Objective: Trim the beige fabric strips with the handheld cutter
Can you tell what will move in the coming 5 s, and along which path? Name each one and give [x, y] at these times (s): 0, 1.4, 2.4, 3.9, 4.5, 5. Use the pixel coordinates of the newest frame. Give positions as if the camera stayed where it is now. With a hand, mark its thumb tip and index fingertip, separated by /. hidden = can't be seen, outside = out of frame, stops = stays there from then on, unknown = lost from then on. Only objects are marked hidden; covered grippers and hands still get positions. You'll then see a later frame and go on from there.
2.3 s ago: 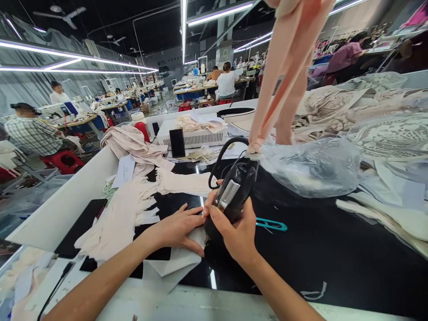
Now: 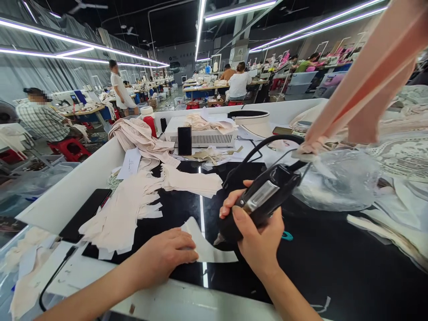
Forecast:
black handheld cutter: [259, 202] [252, 182] [257, 189] [260, 204] [302, 226] [285, 218]
beige fabric piece: [199, 246] [200, 248] [202, 249] [199, 251] [186, 237] [185, 238]
left hand: [182, 251]/[197, 260] [193, 236]/[202, 233] [191, 238]/[203, 236] [192, 249]/[203, 249] [208, 260]/[212, 264] [208, 262]/[215, 263]
right hand: [229, 201]/[244, 186] [207, 182]/[224, 171] [209, 189]/[225, 177] [218, 203]/[234, 190] [248, 222]/[266, 205] [237, 215]/[252, 199]

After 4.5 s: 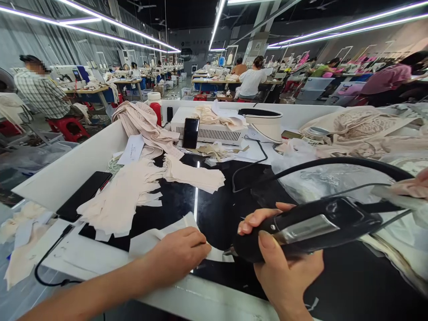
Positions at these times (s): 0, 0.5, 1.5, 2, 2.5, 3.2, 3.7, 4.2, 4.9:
black handheld cutter: [302, 230] [287, 221] [257, 203] [287, 200] [346, 194] stops
beige fabric piece: [184, 228] [183, 229] [182, 230] [186, 227] [193, 203] [194, 176] [198, 176] stops
beige fabric piece: hidden hidden hidden hidden hidden hidden [133, 192] [132, 186] [166, 213]
left hand: [203, 251]/[207, 255] [203, 254]/[209, 254] [203, 253]/[208, 253] [210, 236]/[205, 236] [198, 168]/[200, 169] [185, 165]/[182, 161] [140, 172]/[136, 168] [138, 173]/[141, 171] [176, 196]/[172, 189]
right hand: [255, 222]/[276, 207] [244, 213]/[262, 199] [227, 201]/[244, 191] unknown

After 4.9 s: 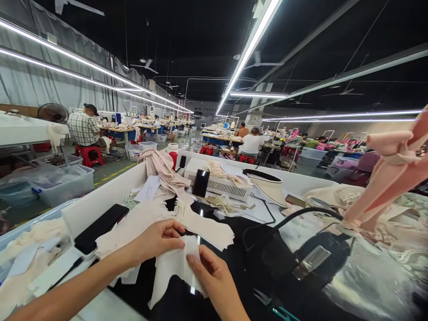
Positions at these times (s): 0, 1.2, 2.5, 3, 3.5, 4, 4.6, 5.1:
black handheld cutter: [313, 266] [313, 266] hidden [297, 281] [303, 305] [296, 303] stops
beige fabric piece: [175, 263] [200, 277] [199, 285] [197, 285] stops
left hand: [189, 245]/[183, 236] [198, 294]/[193, 280] outside/[199, 311] outside outside outside [208, 319]/outside outside
right hand: [187, 254]/[185, 262] [208, 259]/[198, 260] unknown

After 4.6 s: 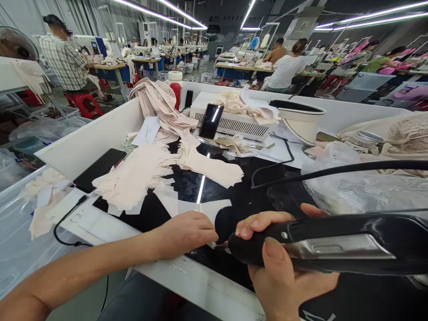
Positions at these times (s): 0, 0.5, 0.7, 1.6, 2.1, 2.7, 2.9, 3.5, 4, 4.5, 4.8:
black handheld cutter: [329, 244] [328, 244] [327, 244] [329, 237] [325, 236] [361, 253] [367, 222] [341, 215] [341, 215] [340, 214] [344, 215]
beige fabric piece: [203, 213] [201, 212] [201, 213] [201, 213] [200, 212] [195, 228] [194, 231] [181, 231] stops
left hand: [210, 235]/[213, 243] [210, 244]/[212, 245] [209, 245]/[211, 245] [210, 244]/[210, 246] [209, 244]/[209, 246] [203, 268]/[205, 259] [206, 266]/[208, 259] [220, 242]/[227, 233] [215, 240]/[225, 231] [218, 241]/[225, 230] [219, 241]/[226, 229]
right hand: [261, 227]/[303, 204] [263, 225]/[302, 205] [262, 224]/[301, 205] [264, 217]/[304, 201] [261, 217]/[298, 201] [281, 226]/[319, 207] [301, 202]/[343, 195] [272, 200]/[316, 197] [273, 200]/[305, 201] [274, 199]/[305, 203] [275, 200]/[311, 201]

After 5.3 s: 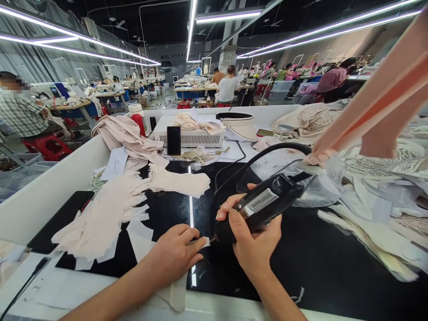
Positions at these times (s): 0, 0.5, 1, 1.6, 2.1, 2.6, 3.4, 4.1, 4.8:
black handheld cutter: [258, 206] [259, 208] [261, 205] [243, 199] [251, 199] [250, 210] [263, 216] [272, 232] [242, 208]
beige fabric piece: [164, 259] [170, 259] [177, 262] [179, 263] [179, 263] [177, 264] [167, 256] [167, 250] [170, 251]
left hand: [204, 253]/[206, 240] [195, 252]/[201, 246] [193, 254]/[197, 249] [196, 253]/[198, 248] [195, 254]/[197, 249] [194, 253]/[197, 249] [180, 253]/[195, 246] [191, 265]/[195, 255] [204, 275]/[198, 253]
right hand: [225, 203]/[249, 188] [224, 207]/[248, 192] [227, 203]/[250, 189] [213, 197]/[234, 184] [222, 196]/[243, 184] [217, 207]/[236, 192] [224, 210]/[249, 196] [225, 225]/[251, 209] [207, 206]/[228, 193]

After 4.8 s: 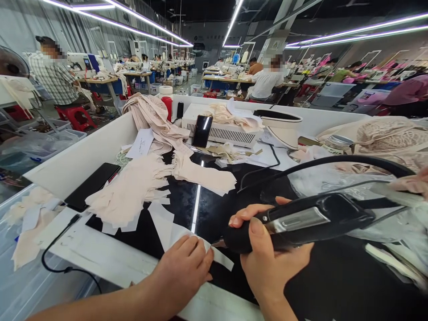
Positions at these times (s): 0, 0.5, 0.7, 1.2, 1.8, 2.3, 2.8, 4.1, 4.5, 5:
black handheld cutter: [296, 223] [291, 225] [298, 234] [282, 220] [284, 221] [326, 232] [344, 262] [336, 264] [325, 252] [315, 240]
beige fabric piece: [183, 238] [185, 238] [186, 238] [189, 240] [188, 240] [195, 247] [197, 237] [191, 233] stops
left hand: [215, 270]/[212, 248] [215, 274]/[211, 254] [212, 279]/[206, 255] [210, 276]/[205, 256] [211, 280]/[207, 255] [178, 253]/[192, 250] [188, 251]/[193, 242] [205, 265]/[208, 263] [202, 265]/[206, 263] [203, 271]/[210, 265]
right hand: [248, 209]/[277, 201] [241, 210]/[271, 202] [241, 218]/[271, 208] [233, 207]/[262, 196] [236, 209]/[262, 200] [262, 215]/[296, 202] [272, 241]/[299, 224] [265, 246]/[291, 228] [266, 234]/[292, 218] [257, 224]/[282, 212]

